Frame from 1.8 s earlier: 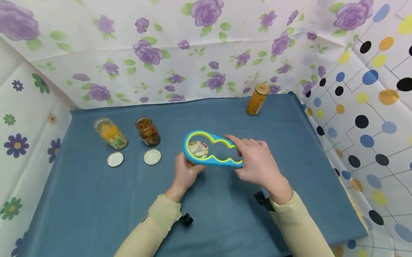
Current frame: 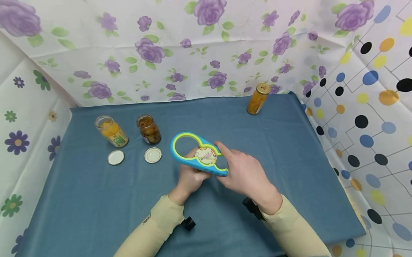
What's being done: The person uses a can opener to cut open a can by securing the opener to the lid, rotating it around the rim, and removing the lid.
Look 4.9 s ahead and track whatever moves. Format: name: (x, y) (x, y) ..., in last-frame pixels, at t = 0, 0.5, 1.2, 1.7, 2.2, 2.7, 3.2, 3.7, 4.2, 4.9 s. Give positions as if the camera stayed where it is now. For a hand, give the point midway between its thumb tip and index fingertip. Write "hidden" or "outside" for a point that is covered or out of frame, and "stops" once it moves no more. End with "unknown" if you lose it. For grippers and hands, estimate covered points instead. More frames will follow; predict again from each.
blue and green jar opener: (202, 154) (202, 156) (203, 157) (204, 163) (204, 173) (205, 174) (205, 172) (207, 163) (215, 149) (224, 144)
glass jar of yellow fruit: hidden hidden hidden hidden hidden hidden (201, 179) (206, 179) (207, 176) (201, 166)
white patterned jar lid: (206, 156) (207, 158) (209, 159) (209, 163) (210, 171) (210, 172) (211, 170) (214, 162) (220, 151) (228, 147)
left hand: (208, 160) (209, 164) (212, 167) (211, 174) (212, 180) (211, 180) (212, 179) (210, 179) (210, 177) (207, 170)
right hand: (215, 158) (217, 158) (219, 158) (219, 160) (219, 165) (219, 165) (219, 163) (221, 157) (226, 152) (233, 149)

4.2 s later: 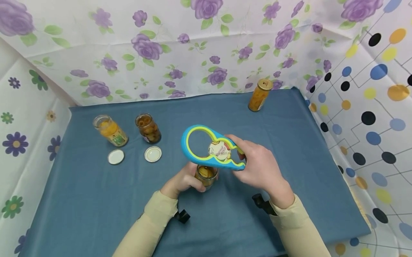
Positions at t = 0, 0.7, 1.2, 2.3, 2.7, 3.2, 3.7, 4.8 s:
blue and green jar opener: (214, 148) (224, 143) (231, 143) (232, 143) (233, 143) (231, 143) (227, 144) (217, 144)
glass jar of yellow fruit: (207, 176) (201, 166) (197, 149) (194, 121) stops
white patterned jar lid: (220, 151) (228, 146) (235, 145) (236, 145) (237, 145) (235, 145) (231, 147) (221, 147)
left hand: (209, 177) (206, 170) (204, 145) (199, 119) (200, 121) (200, 121) (201, 122) (191, 133)
right hand: (226, 151) (233, 148) (239, 148) (240, 148) (240, 148) (238, 148) (235, 150) (227, 149)

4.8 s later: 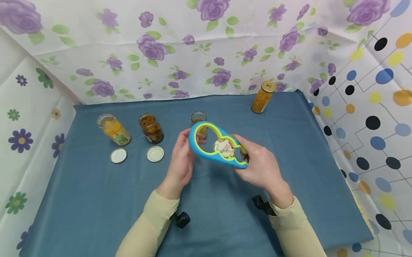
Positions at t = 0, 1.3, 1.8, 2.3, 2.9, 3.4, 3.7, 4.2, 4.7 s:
blue and green jar opener: (220, 146) (211, 155) (212, 156) (213, 159) (212, 159) (212, 159) (218, 149) (228, 142) (230, 144)
white patterned jar lid: (224, 148) (215, 156) (218, 158) (218, 159) (217, 160) (216, 159) (207, 151) (201, 153) (201, 154)
left hand: (195, 133) (211, 146) (214, 148) (214, 154) (213, 156) (216, 155) (209, 152) (207, 151) (205, 151)
right hand: (230, 151) (221, 152) (221, 153) (222, 155) (221, 155) (223, 154) (230, 150) (237, 145) (239, 147)

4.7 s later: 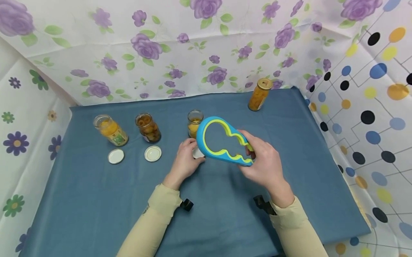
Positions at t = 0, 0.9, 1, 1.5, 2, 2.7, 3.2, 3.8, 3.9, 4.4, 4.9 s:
blue and green jar opener: (226, 142) (224, 142) (224, 143) (226, 142) (248, 139) (273, 138) (280, 137) (285, 139) stops
left hand: (202, 150) (202, 149) (202, 149) (203, 149) (212, 138) (237, 105) (251, 95) (257, 94) (257, 94) (256, 96) (257, 98)
right hand: (236, 145) (233, 145) (233, 145) (235, 145) (256, 143) (280, 145) (287, 144) (290, 146) stops

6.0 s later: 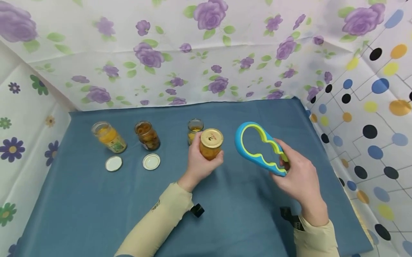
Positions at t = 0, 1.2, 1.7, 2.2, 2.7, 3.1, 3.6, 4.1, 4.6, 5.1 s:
blue and green jar opener: (262, 149) (213, 154) (212, 155) (212, 155) (211, 157) (211, 158) (212, 158) (219, 152) (229, 147) (236, 146)
tall glass jar of orange fruit: (210, 149) (213, 171) (212, 170) (211, 172) hidden hidden hidden (212, 169) (214, 165) (215, 161)
gold jar lid: (212, 138) (218, 157) (216, 157) (216, 159) (215, 161) (215, 161) (217, 161) (223, 156) (233, 151) (240, 150)
left hand: (216, 143) (219, 161) (219, 159) (218, 162) (217, 163) (219, 164) (220, 165) (220, 164) (221, 161) (220, 158)
right hand: (269, 154) (229, 156) (225, 160) (225, 161) (224, 162) (224, 162) (225, 162) (229, 159) (237, 154) (243, 154)

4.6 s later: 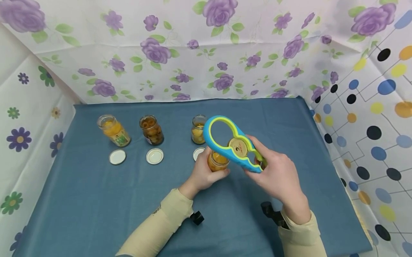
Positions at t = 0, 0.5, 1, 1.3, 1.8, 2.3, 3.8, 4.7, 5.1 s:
blue and green jar opener: (234, 144) (241, 144) (253, 145) (261, 145) (265, 144) (267, 146) (266, 148) (247, 149) (239, 154)
tall glass jar of orange fruit: (218, 161) (219, 158) (219, 154) (221, 151) (230, 138) (233, 133) (235, 134) (238, 133) (238, 133)
gold jar lid: (238, 148) (245, 147) (255, 147) (264, 147) (268, 146) (270, 148) (268, 152) (250, 152) (242, 158)
left hand: (225, 158) (224, 155) (224, 153) (226, 149) (234, 137) (235, 131) (234, 134) (227, 144) (233, 150)
right hand: (242, 152) (248, 151) (256, 153) (263, 153) (267, 152) (269, 153) (268, 156) (252, 156) (246, 160)

